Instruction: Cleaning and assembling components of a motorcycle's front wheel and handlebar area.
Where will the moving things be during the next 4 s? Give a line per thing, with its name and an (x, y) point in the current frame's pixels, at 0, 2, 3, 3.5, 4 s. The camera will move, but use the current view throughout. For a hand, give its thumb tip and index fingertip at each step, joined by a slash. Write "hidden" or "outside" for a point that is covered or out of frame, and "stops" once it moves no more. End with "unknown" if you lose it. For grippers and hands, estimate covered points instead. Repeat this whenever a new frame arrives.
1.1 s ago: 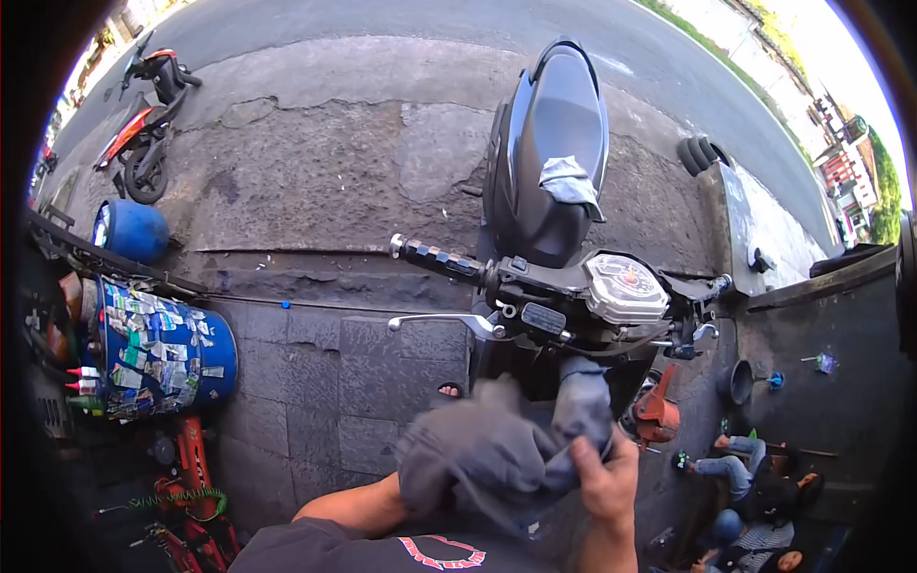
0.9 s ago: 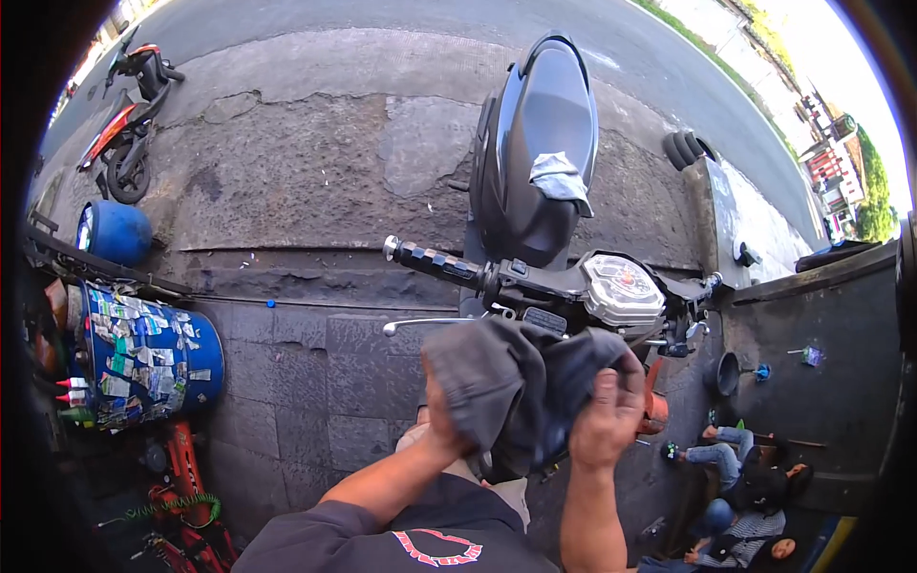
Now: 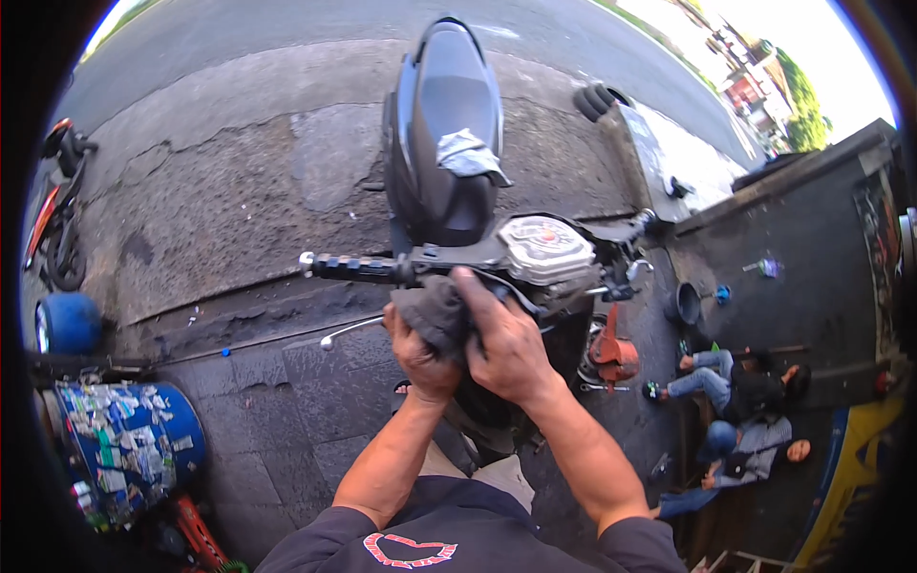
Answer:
dark grey rag: (434, 315) (435, 341) (441, 370) (445, 312) (411, 302)
left hand: (461, 316)/(453, 298) (426, 320)/(445, 315) (414, 357)/(417, 340) (446, 312)/(437, 293) (446, 309)/(435, 283)
right hand: (480, 329)/(463, 279) (460, 366)/(457, 321) (481, 363)/(491, 340) (476, 319)/(498, 283) (449, 299)/(446, 273)

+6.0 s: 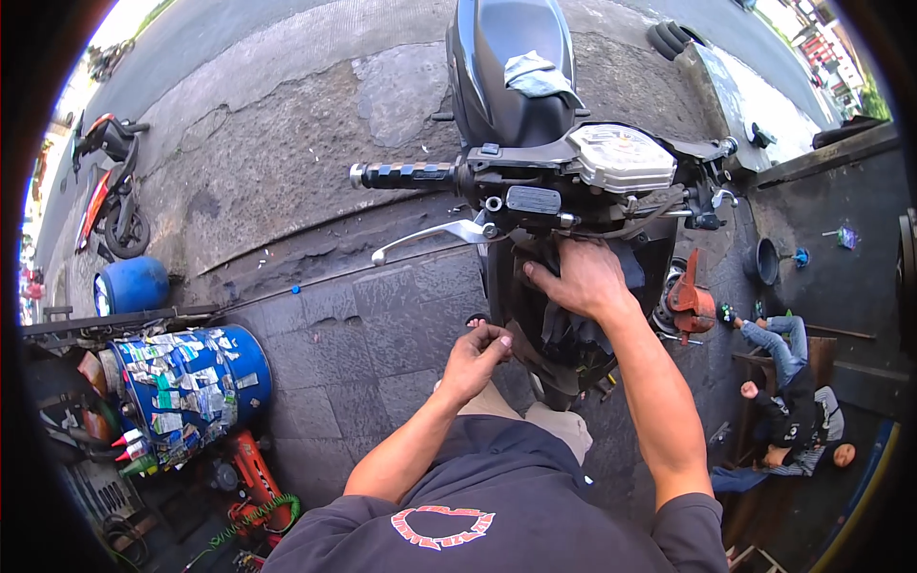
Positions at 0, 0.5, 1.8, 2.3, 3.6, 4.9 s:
dark grey rag: (590, 308) (560, 282) (504, 368) (593, 292) (616, 431) (676, 368)
left hand: (509, 337)/(513, 338) (523, 338)/(525, 341) (490, 355)/(510, 355) (509, 360)/(510, 360) (641, 396)/(625, 404) (528, 440)/(514, 444)
right hand: (537, 274)/(560, 233) (545, 278)/(546, 249) (516, 390)/(528, 357) (639, 301)/(649, 291) (666, 415)/(659, 412) (697, 379)/(701, 376)

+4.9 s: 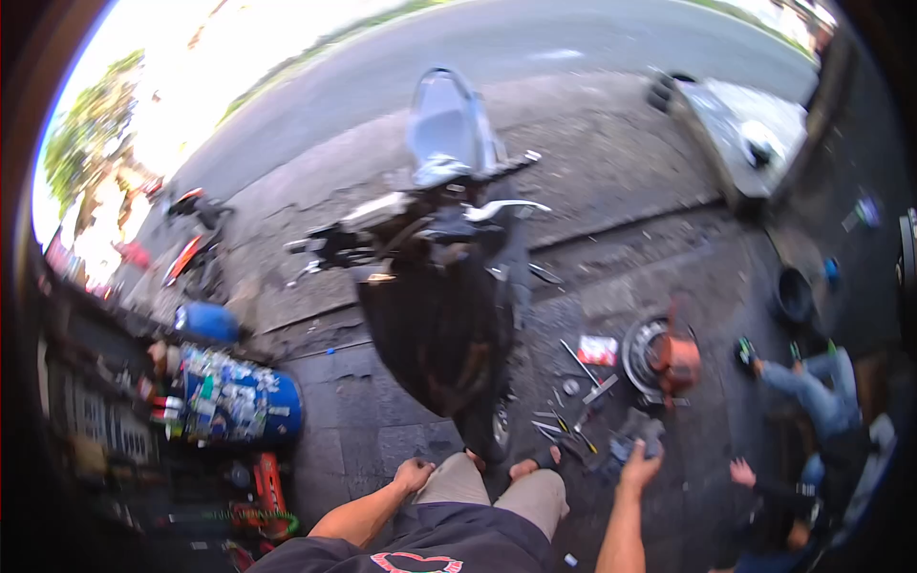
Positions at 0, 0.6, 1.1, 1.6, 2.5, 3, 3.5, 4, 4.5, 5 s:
dark grey rag: (638, 434) (662, 395) (678, 366) stops
left hand: (435, 465)/(430, 469) (416, 471)/(408, 475) (411, 481)/(408, 482) (413, 494)/(410, 487) (397, 526)/(398, 523) (490, 502)/(492, 500) (523, 474)/(523, 470) (524, 474)/(524, 471) (507, 456)/(471, 457) (492, 457)/(462, 449)
right hand: (643, 441)/(657, 440) (677, 404)/(685, 403) (603, 476)/(606, 474) (606, 513)/(614, 507) (586, 523)/(591, 519) (567, 460)/(569, 460) (557, 416)/(553, 424) (555, 418)/(556, 423) (596, 386)/(596, 385) (605, 384)/(609, 379)

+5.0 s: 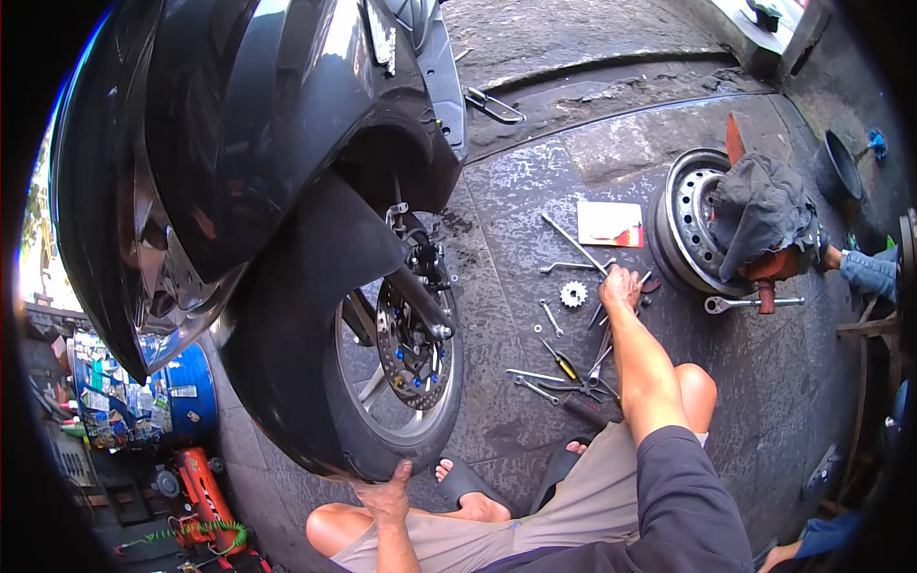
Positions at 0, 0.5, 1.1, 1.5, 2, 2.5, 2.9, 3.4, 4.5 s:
T-handle socket wrench: (585, 252) (583, 267) (547, 314) (511, 396) (482, 422) (492, 420) (496, 415) (499, 411) (486, 417)
silver hex key: hidden hidden hidden (523, 281) (491, 252) (494, 262) (501, 265) (505, 266) (475, 305)
left hand: (410, 463)/(353, 446) (416, 464)/(357, 452) (528, 419)/(487, 376) (507, 432)/(502, 430) (482, 477)/(480, 484) (490, 473)/(484, 484) (493, 471)/(487, 481) (493, 470)/(485, 481) (485, 481)/(495, 486)
right hand: (611, 279)/(616, 271) (597, 295)/(603, 296) (521, 322)/(520, 324) (513, 293)/(507, 297) (494, 261)/(484, 269) (496, 268)/(482, 280) (497, 272)/(483, 281) (500, 274)/(487, 282) (470, 302)/(469, 303)

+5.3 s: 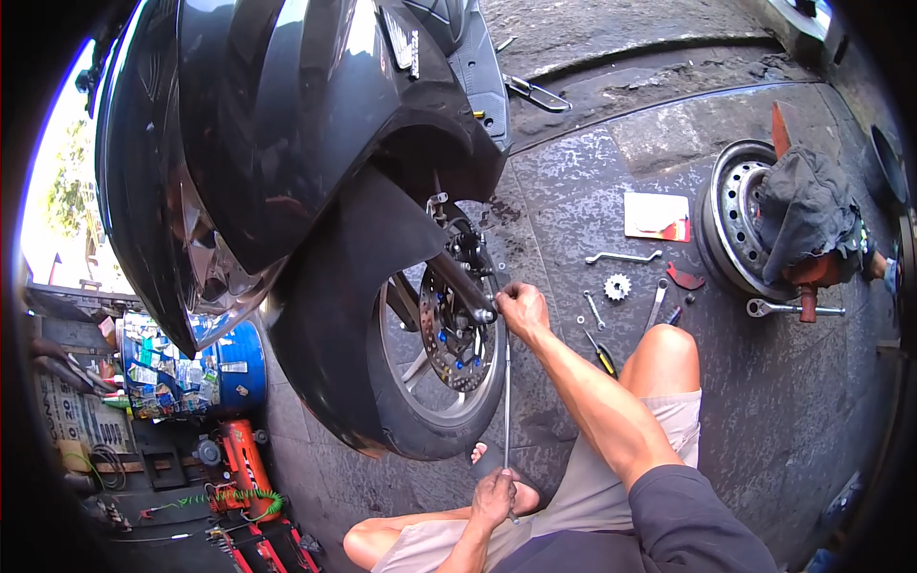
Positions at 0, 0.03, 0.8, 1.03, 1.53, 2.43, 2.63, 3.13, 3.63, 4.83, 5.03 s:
T-handle socket wrench: (507, 407) (507, 405) (509, 405) (508, 395) (511, 382) (494, 393) (494, 388) (526, 388) (523, 392) (514, 407) (511, 409)
silver hex key: (497, 291) (498, 289) (497, 287) (494, 271) (478, 266) (469, 265) (467, 266) (558, 253) (618, 310) stops
silver hex key: (567, 368) (567, 368) (567, 368) (567, 368) (567, 368) (567, 368) (567, 368) (567, 368) (552, 362) (504, 279) (499, 280)
left hand: (505, 471)/(516, 479) (504, 471)/(515, 479) (510, 465)/(518, 476) (508, 454)/(518, 463) (518, 437)/(530, 443) (495, 435)/(504, 452) (494, 437)/(505, 452) (522, 434)/(530, 450) (523, 434)/(532, 451) (514, 454)/(519, 469) (512, 453)/(518, 470)
right hand: (501, 293)/(505, 296) (502, 293)/(506, 296) (500, 293)/(505, 296) (499, 272)/(500, 276) (482, 263)/(481, 264) (471, 262)/(470, 262) (473, 262)/(472, 263) (549, 245)/(553, 248) (569, 351)/(570, 349) (500, 281)/(500, 281) (497, 281)/(497, 283)

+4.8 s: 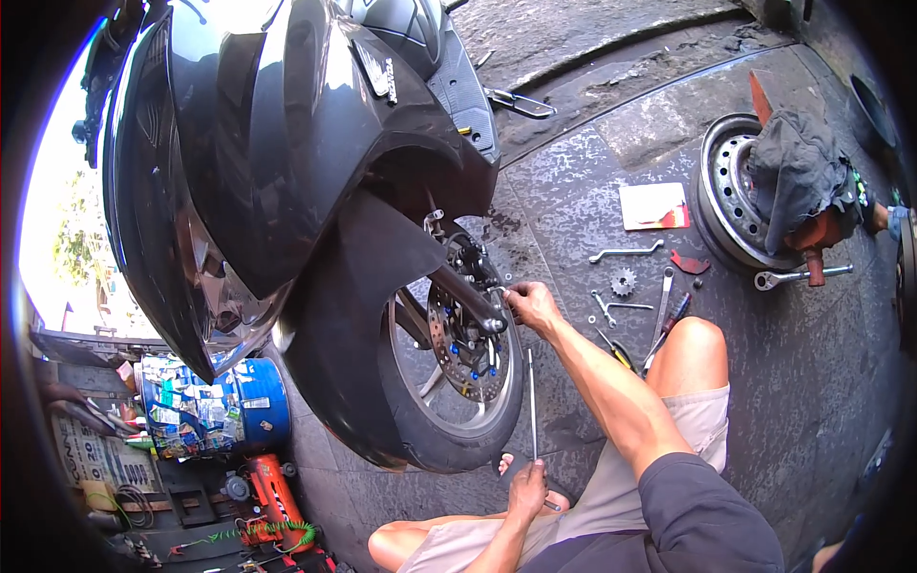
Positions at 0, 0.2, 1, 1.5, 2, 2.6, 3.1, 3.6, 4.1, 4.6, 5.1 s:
T-handle socket wrench: (533, 415) (529, 417) (535, 419) (530, 413) (524, 401) (522, 408) (529, 399) (523, 391) (506, 397) (521, 387) (502, 397)
silver hex key: (504, 289) (500, 290) (495, 290) (497, 290) (488, 293) (494, 293) (489, 293) (484, 261) (466, 260) stops
left hand: (537, 461)/(545, 476) (535, 461)/(543, 476) (537, 460)/(542, 472) (535, 453)/(539, 462) (535, 439)/(532, 443) (531, 451)/(530, 458) (541, 438)/(537, 443) (531, 437)/(533, 445) (516, 456)/(525, 466) (534, 431)/(545, 440) (513, 455)/(524, 466)
right hand: (504, 292)/(504, 293) (501, 293)/(502, 295) (500, 294)/(501, 293) (501, 294)/(502, 292) (494, 294)/(495, 293) (499, 294)/(500, 294) (495, 294)/(498, 293) (491, 261)/(493, 263) (472, 261)/(475, 263) stops

